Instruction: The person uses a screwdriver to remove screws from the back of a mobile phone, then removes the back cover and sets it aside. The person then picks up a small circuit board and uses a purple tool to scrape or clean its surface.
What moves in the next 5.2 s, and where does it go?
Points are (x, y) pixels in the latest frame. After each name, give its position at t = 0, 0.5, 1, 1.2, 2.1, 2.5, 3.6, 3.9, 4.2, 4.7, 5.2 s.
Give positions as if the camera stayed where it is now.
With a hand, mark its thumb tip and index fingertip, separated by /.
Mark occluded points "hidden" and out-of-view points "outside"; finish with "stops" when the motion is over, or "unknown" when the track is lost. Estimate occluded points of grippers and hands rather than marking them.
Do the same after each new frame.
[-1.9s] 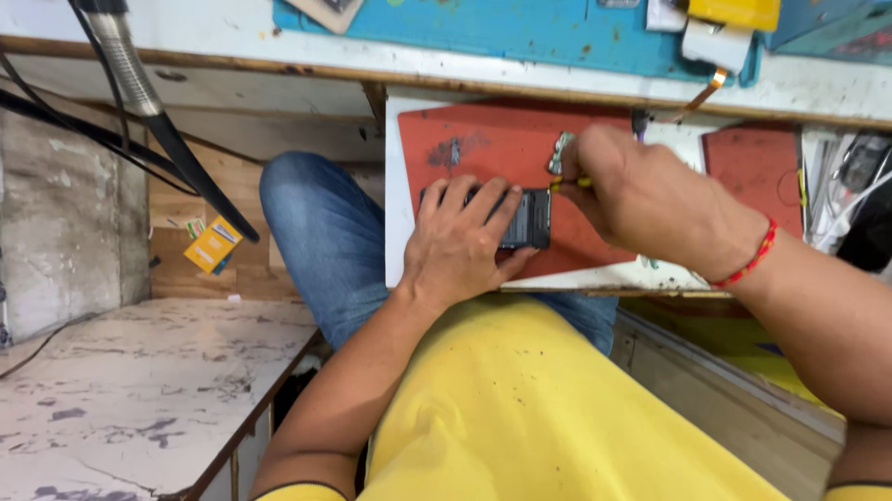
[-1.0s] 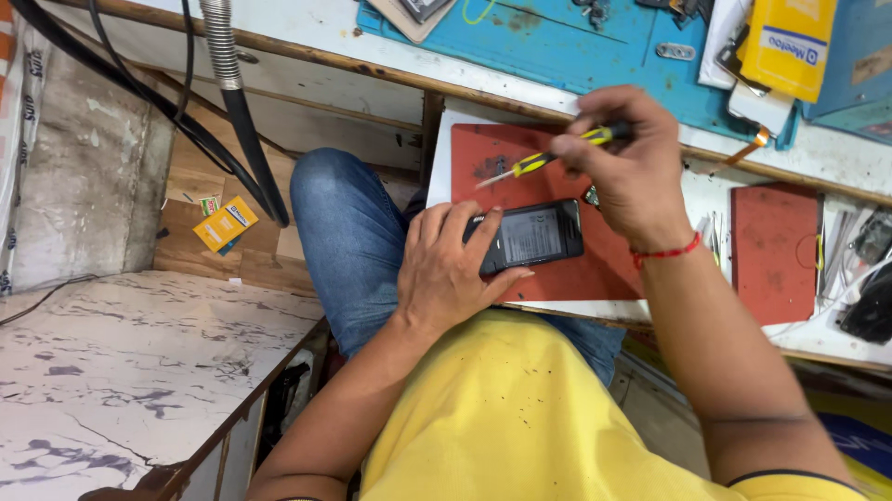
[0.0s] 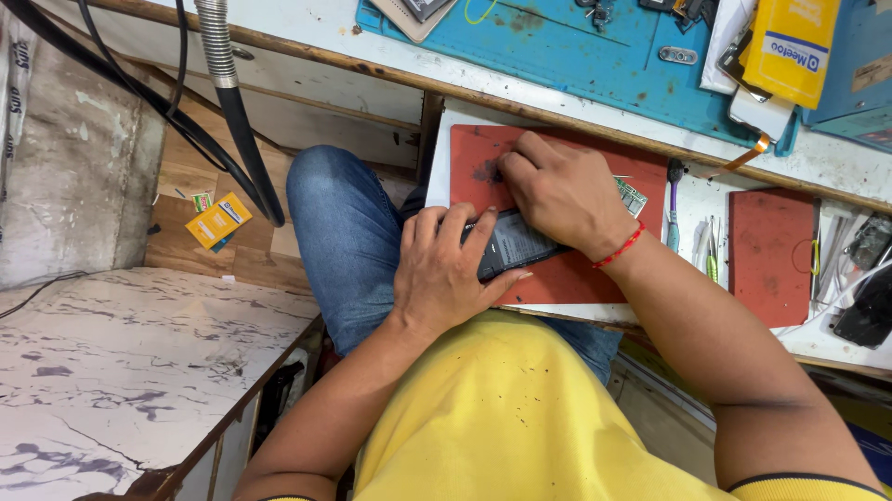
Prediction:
yellow and black screwdriver: hidden hidden hidden hidden (656, 233) (645, 239) (633, 235) (602, 234) (596, 236) (625, 233) (635, 239)
right hand: (512, 177)/(508, 165) (582, 226)/(589, 221) (577, 234)/(582, 229) (577, 232)/(580, 226) (630, 243)/(692, 224) (607, 237)/(686, 238) (607, 228)/(644, 212) (630, 254)/(613, 225) (608, 238)/(625, 229) (602, 251)/(624, 218) (624, 244)/(652, 230)

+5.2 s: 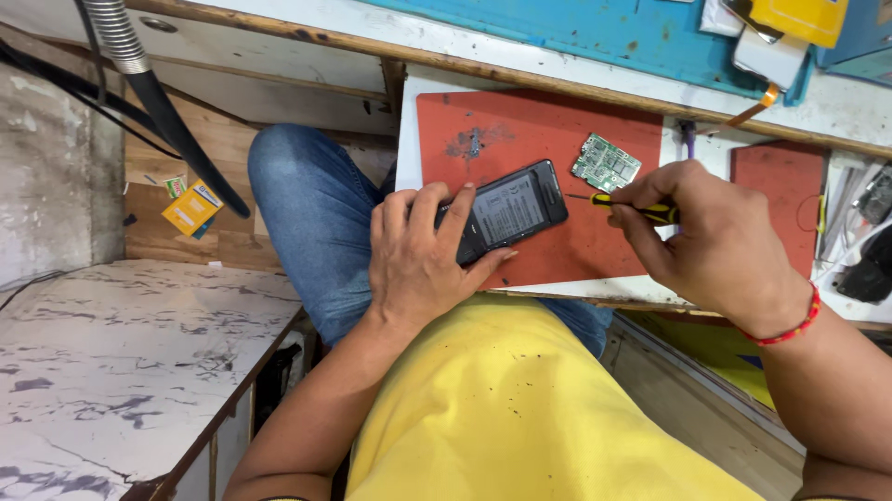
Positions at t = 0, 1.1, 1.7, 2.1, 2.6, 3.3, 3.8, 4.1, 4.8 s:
yellow and black screwdriver: (630, 206) (610, 204) (612, 210) (633, 190) hidden hidden hidden hidden (640, 210)
right hand: (618, 213)/(648, 196) (606, 201)/(642, 193) (601, 221)/(630, 197) (616, 190)/(670, 145) (500, 149)/(490, 138) (564, 212)/(565, 205) (564, 218)/(555, 208) (570, 219)/(552, 202) (636, 207)/(688, 196)

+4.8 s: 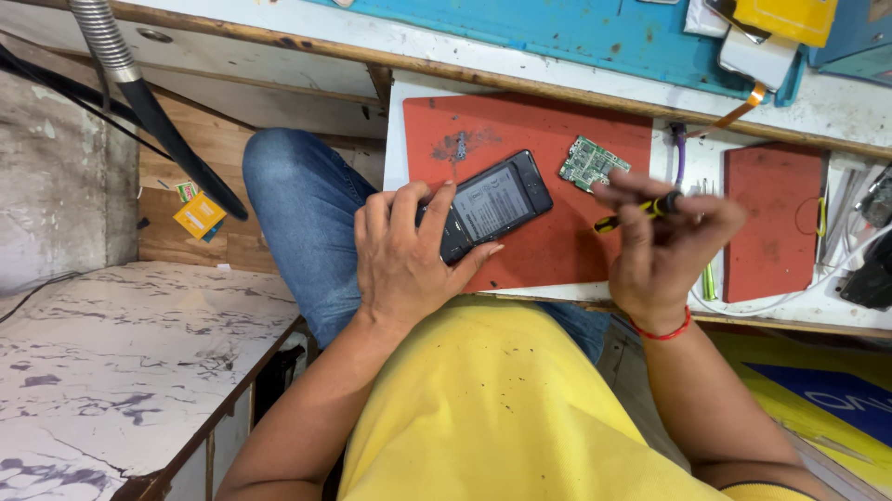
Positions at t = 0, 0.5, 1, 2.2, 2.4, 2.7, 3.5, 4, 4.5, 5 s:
yellow and black screwdriver: (634, 213) (625, 233) (611, 233) (590, 198) (589, 205) (585, 207) (585, 205) (627, 179) hidden hidden
right hand: (630, 210)/(681, 198) (587, 228)/(661, 248) (577, 229)/(643, 249) (578, 213)/(615, 190) (585, 220)/(588, 185) (575, 221)/(592, 177) (574, 212)/(593, 173) (619, 104)/(646, 74) (468, 139)/(472, 136) (560, 166)/(571, 164)

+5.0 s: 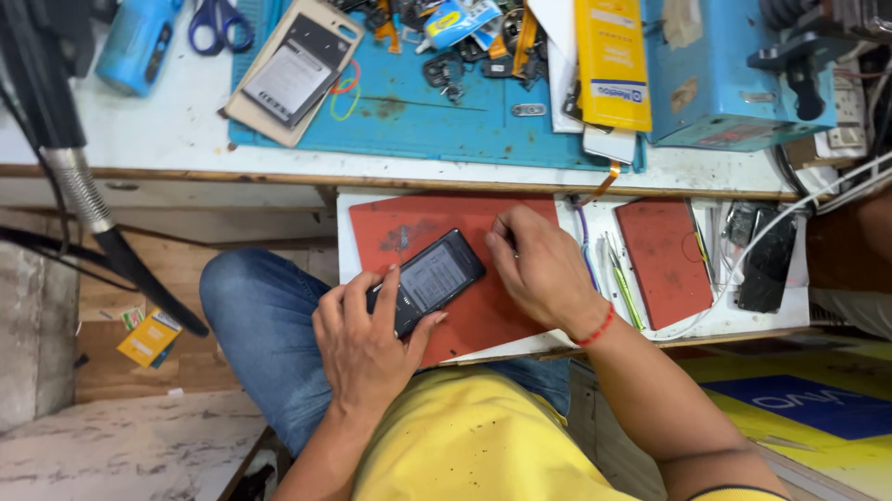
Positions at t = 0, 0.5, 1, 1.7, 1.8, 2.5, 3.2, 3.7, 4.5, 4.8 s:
yellow and black screwdriver: hidden hidden hidden (573, 268) (554, 265) (546, 263) (529, 265) (513, 254) (513, 267) (522, 254)
left hand: (441, 315)/(395, 269) (478, 320)/(464, 278) (479, 322)/(468, 279) (479, 319)/(464, 277) (478, 320)/(463, 278) (477, 321)/(462, 279) (479, 320)/(465, 278) stops
right hand: (493, 237)/(501, 234) (511, 278)/(514, 274) (494, 270)/(495, 268) (581, 257)/(619, 246) (548, 275)/(584, 249) (515, 271)/(573, 258) (521, 272)/(561, 268) (525, 250)/(532, 248) (523, 274)/(525, 243) (528, 260)/(541, 221)

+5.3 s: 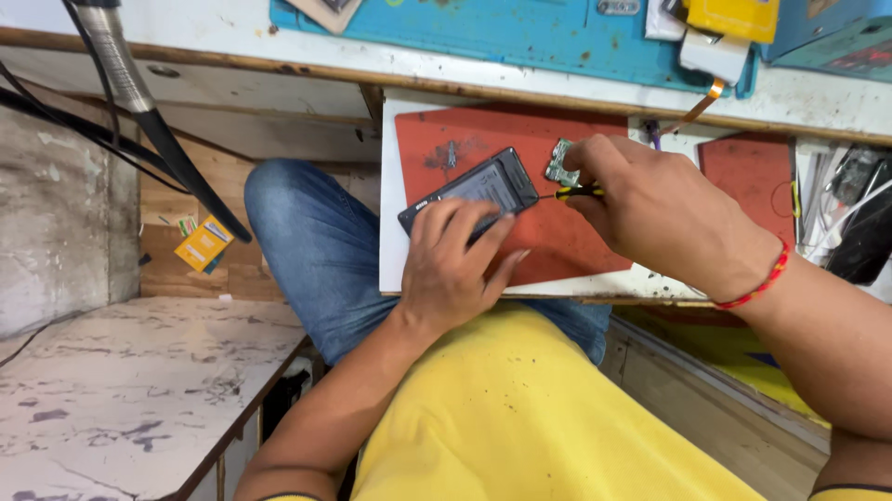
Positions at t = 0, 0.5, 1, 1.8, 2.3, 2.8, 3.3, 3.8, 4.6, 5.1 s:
black mobile phone: (468, 198) (470, 209) (481, 210) (512, 188) (512, 188) (515, 187) (517, 191) (516, 187) (512, 190) (502, 200)
left hand: (522, 256)/(509, 219) (463, 255)/(406, 197) (473, 260)/(416, 204) (421, 234)/(428, 195) (433, 226)/(435, 197) (485, 245)/(449, 169) (485, 250)/(441, 167) (463, 238)/(437, 164) (478, 242)/(448, 174) (468, 250)/(430, 176)
right hand: (567, 203)/(576, 161) (486, 151)/(484, 142) (505, 145)/(513, 140) (554, 240)/(548, 232) (558, 240)/(552, 231) (556, 228)/(561, 225) (554, 228)/(562, 228) (553, 227)/(561, 227) (607, 199)/(608, 205) (615, 189)/(618, 194)

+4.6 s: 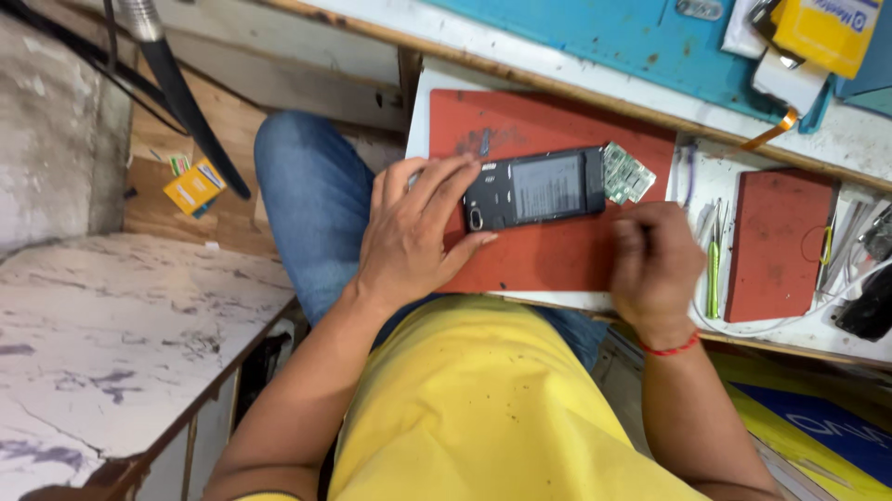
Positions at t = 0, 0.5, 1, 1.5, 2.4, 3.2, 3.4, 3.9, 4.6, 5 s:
black mobile phone: (535, 188) (523, 197) (515, 199) (522, 210) (527, 211) (534, 188) (534, 188) (525, 209) stops
purple and teal toothbrush: (689, 178) (689, 178) (689, 178) (689, 178) (689, 178) (718, 227) (718, 225) (710, 223) stops
left hand: (491, 237)/(473, 162) (480, 244)/(453, 160) (468, 250)/(453, 170) (470, 249)/(467, 178) (456, 217)/(461, 176) (465, 211)/(454, 181) (465, 212)/(457, 188) (466, 215)/(457, 185) (470, 215)/(456, 177) (491, 222)/(463, 166)
right hand: (630, 213)/(630, 220) (640, 204)/(642, 210) (620, 206)/(625, 208) (623, 202)/(626, 210) (602, 243)/(606, 241) (619, 229)/(621, 229) (616, 225)/(618, 224) (600, 238)/(605, 233) (592, 246)/(600, 240) (590, 286)/(598, 278)

